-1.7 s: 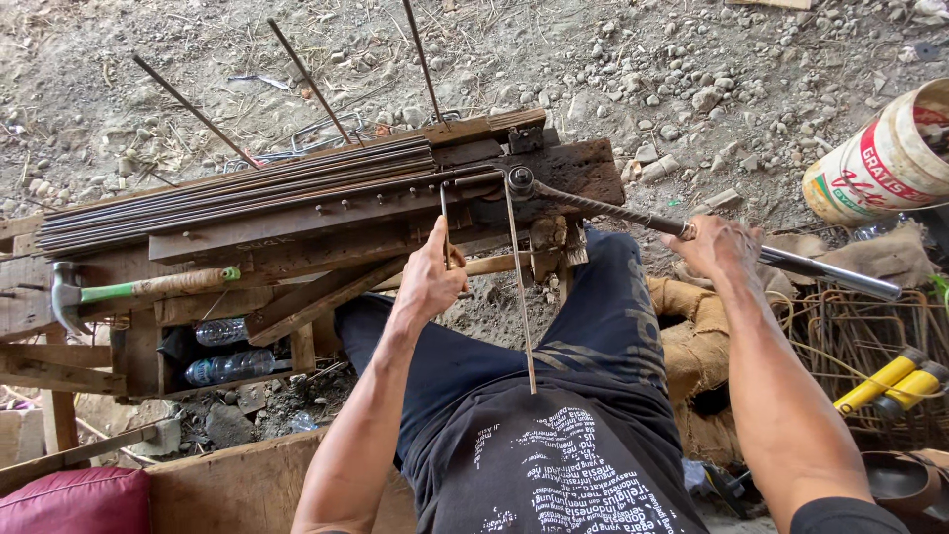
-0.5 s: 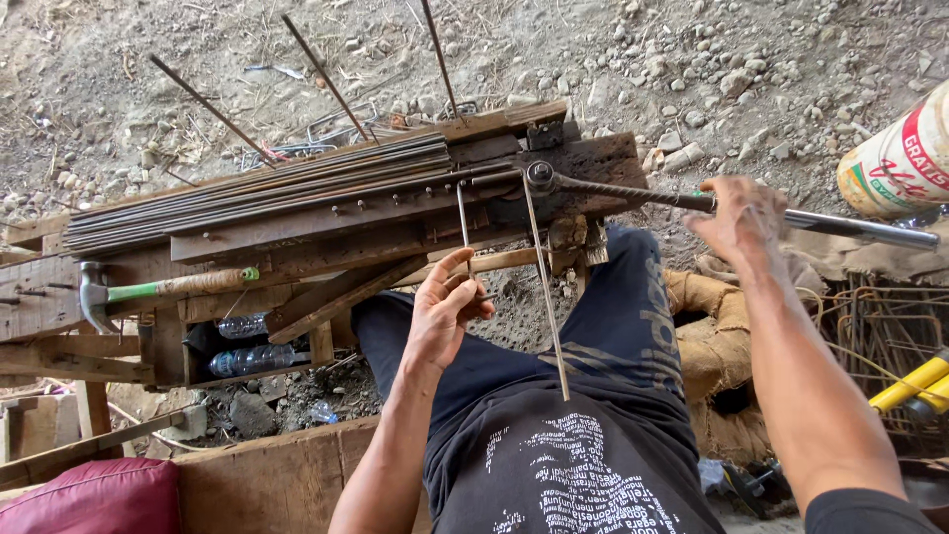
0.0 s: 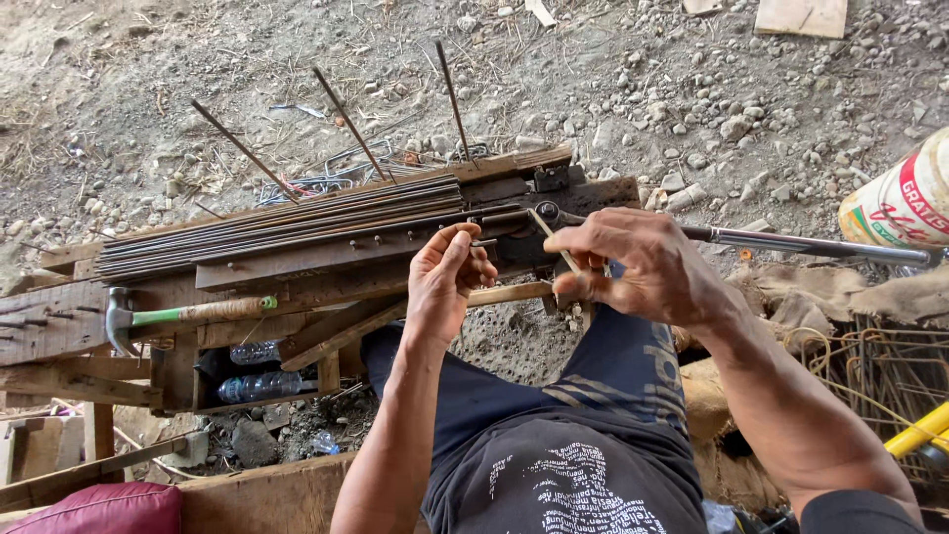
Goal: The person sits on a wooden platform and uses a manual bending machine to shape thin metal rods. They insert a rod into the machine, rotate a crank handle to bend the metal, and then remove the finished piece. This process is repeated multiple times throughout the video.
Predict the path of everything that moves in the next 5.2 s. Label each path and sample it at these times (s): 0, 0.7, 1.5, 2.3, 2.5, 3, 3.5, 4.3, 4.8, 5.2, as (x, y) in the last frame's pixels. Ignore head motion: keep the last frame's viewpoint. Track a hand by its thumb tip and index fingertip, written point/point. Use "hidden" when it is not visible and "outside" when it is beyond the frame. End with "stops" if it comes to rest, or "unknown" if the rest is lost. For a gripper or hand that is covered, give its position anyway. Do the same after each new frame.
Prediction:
long steel bender lever handle: (731, 237) (688, 156) (549, 76) (507, 87) (507, 87) (507, 87) (507, 87) (516, 89) (652, 116) (652, 121)
thin metal rod bent into a rectangular stirrup: (512, 218) (489, 196) (459, 185) (510, 251) (508, 250) (471, 244) (474, 246) (476, 249) (474, 254) (473, 237)
left hand: (463, 236)/(475, 227) (442, 159)/(446, 175) (405, 214)/(421, 210) (438, 273)/(456, 248) (442, 271)/(437, 244) (401, 251)/(394, 234) (419, 261)/(407, 231) (415, 264)/(403, 238) (416, 264)/(403, 242) (478, 253)/(466, 230)
right hand: (559, 278)/(551, 248) (488, 69)/(512, 89) (599, 112)/(583, 123) (711, 169)/(680, 173) (689, 179)/(661, 182) (594, 188)/(575, 195) (583, 201)/(578, 228) (539, 131)/(504, 124) (650, 136)/(665, 136) (650, 137)/(657, 137)

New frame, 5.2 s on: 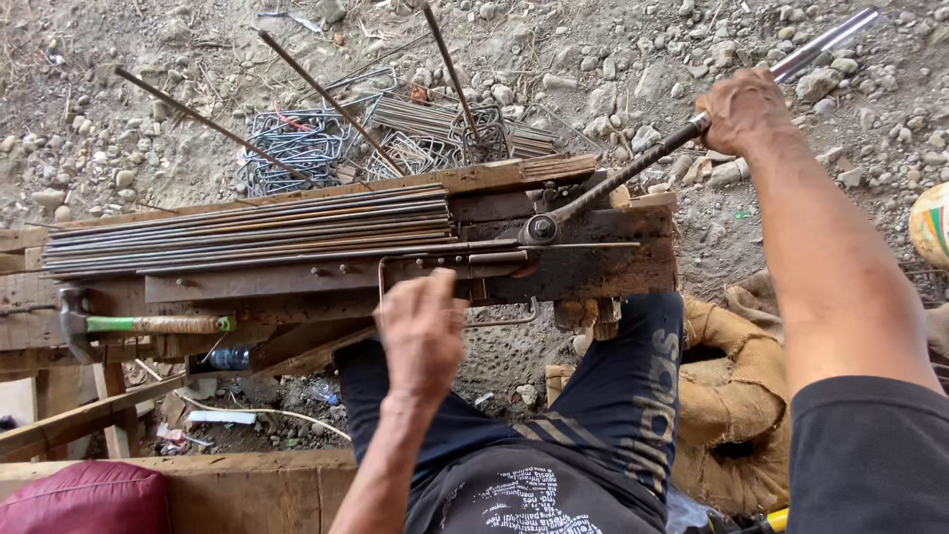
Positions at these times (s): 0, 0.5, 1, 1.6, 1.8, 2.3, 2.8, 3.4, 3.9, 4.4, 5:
long steel bender lever handle: (712, 117) (729, 132) (787, 242) (791, 349) (786, 356) (785, 371) (782, 319) (780, 296) (776, 270) (775, 275) (776, 278)
thin metal rod bent into a rectangular stirrup: (457, 282) (455, 291) (453, 295) (457, 300) (458, 301) (456, 298) (458, 295) (457, 293) (455, 292) (457, 299) (227, 261)
left hand: (461, 301)/(447, 273) (530, 329)/(523, 327) (525, 331)/(520, 331) (524, 331)/(520, 332) (523, 332)/(523, 331) (523, 333)/(526, 323) (531, 333)/(523, 326) (525, 333)/(524, 325) (518, 342)/(517, 324) (415, 334)/(413, 332) (271, 456)/(298, 397)
right hand: (705, 131)/(715, 129) (718, 135)/(723, 146) (764, 243)/(774, 258) (733, 328)/(762, 339) (733, 337)/(759, 344) (728, 348)/(756, 359) (742, 311)/(764, 314) (738, 297)/(764, 303) (750, 275)/(767, 283) (754, 280)/(763, 279) (760, 281)/(770, 285)

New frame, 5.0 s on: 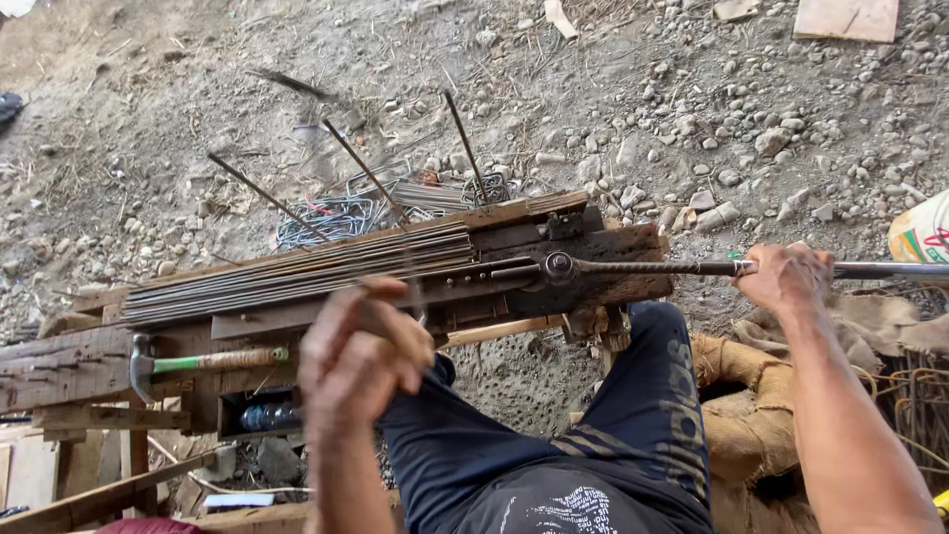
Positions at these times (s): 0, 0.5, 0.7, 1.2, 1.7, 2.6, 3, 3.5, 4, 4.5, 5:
long steel bender lever handle: (756, 268) (757, 267) (756, 265) (749, 244) (691, 169) (679, 157) (694, 167) (742, 236) (749, 343) (725, 404) (758, 311)
thin metal rod bent into a rectangular stirrup: (363, 185) (507, 321) (510, 324) (515, 325) (514, 326) (514, 326) (515, 328) (518, 335) stops
left hand: (379, 332)/(398, 285) (556, 385)/(546, 368) (563, 384)/(551, 368) (567, 384)/(542, 334) (570, 384)/(545, 335) (566, 381)/(546, 331) (564, 381)/(547, 328) (565, 382)/(548, 324) (568, 382)/(550, 328) (569, 384)/(550, 331) (568, 358)/(574, 318)
right hand: (748, 280)/(757, 282) (755, 285)/(757, 284) (740, 283)/(756, 283) (726, 244)/(748, 245) (699, 169)/(693, 168) (690, 151)/(705, 163) (711, 139)/(714, 146) (713, 256)/(751, 260) (731, 354)/(755, 367) (708, 422)/(726, 433) (747, 331)/(760, 334)

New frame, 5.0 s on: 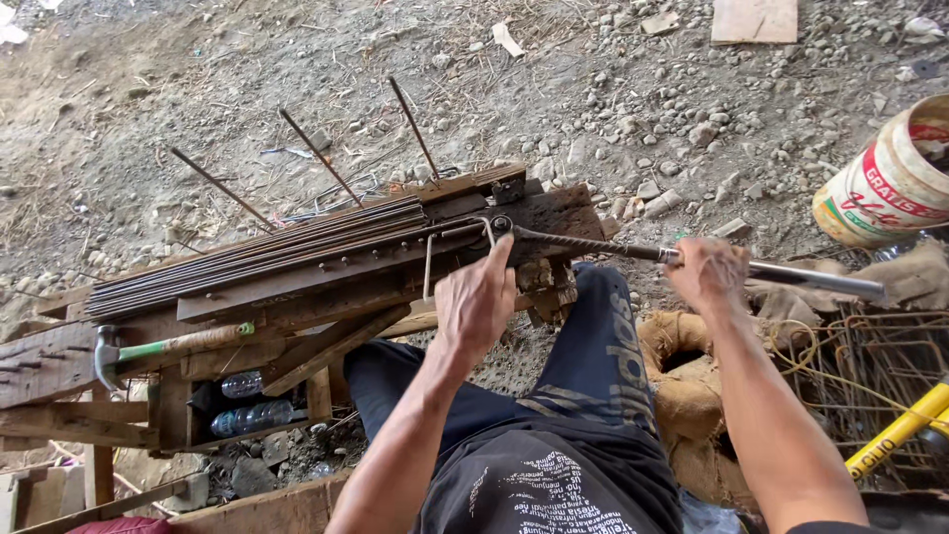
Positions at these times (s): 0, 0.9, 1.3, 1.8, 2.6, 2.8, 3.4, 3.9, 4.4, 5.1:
long steel bender lever handle: (688, 258) (683, 233) (683, 233) (683, 233) (683, 233) (683, 233) (671, 232) (675, 227) (665, 206) (665, 206)
thin metal rod bent into a rectangular stirrup: (460, 260) (469, 256) (470, 264) (444, 295) hidden hidden hidden hidden hidden hidden
thin straight metal rod: hidden hidden hidden hidden hidden hidden hidden (282, 249) (350, 235) (418, 272)
left hand: (502, 271)/(505, 239) (378, 253)/(384, 241) (384, 267)/(389, 257) (354, 280)/(365, 267) (361, 333)/(369, 328) (351, 322)/(356, 316) (323, 247)/(323, 238) (324, 247)/(325, 242) (433, 237)/(447, 243) (411, 287)/(429, 276)
right hand: (671, 264)/(683, 266) (517, 178)/(518, 218) (508, 183)/(518, 219) (495, 260)/(500, 274) (423, 123)/(434, 133) (553, 162)/(548, 163) (638, 202)/(631, 213) (634, 195)/(635, 216) (495, 233)/(490, 220) (428, 289)/(419, 297)

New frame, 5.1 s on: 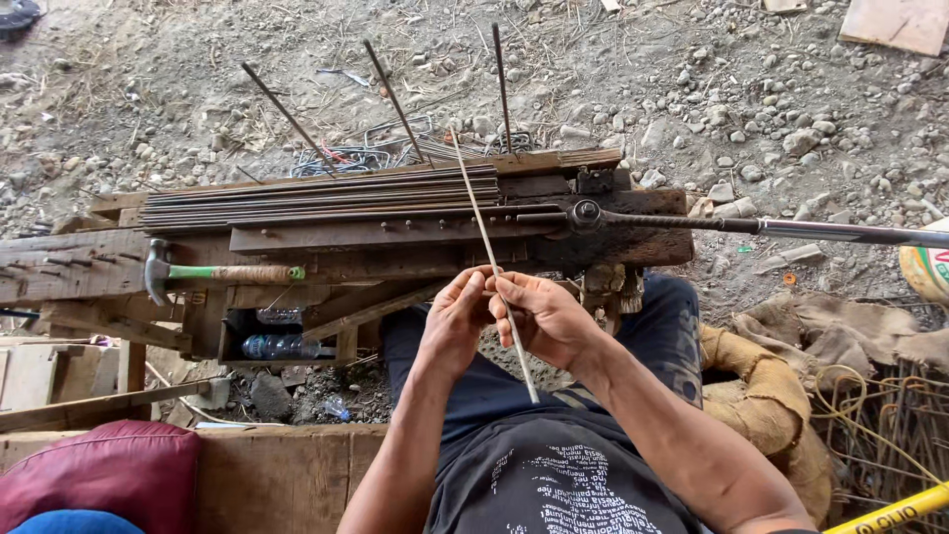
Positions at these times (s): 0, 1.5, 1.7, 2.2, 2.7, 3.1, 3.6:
long steel bender lever handle: (771, 227) (771, 227) (771, 227) (771, 227) (749, 153) (671, 96) (580, 75)
claw hammer with green and wooden handle: (214, 273) (198, 277) (205, 282) (658, 191) (695, 111) (763, 131) (726, 267)
thin straight metal rod: (491, 260) (445, 211) (455, 202) (468, 246) (476, 241) (577, 257) (593, 258)
left hand: (481, 275)/(501, 266) (446, 386)/(444, 392) (446, 383)/(449, 383) (453, 398)/(458, 401) (445, 408)/(453, 415) (479, 403)/(481, 412) (497, 366)/(496, 378)
right hand: (499, 281)/(487, 287) (273, 270)/(255, 269) (259, 297)/(269, 275) (650, 240)/(658, 226) (686, 163)/(706, 163) (727, 176)/(736, 182) (722, 314)/(713, 323)

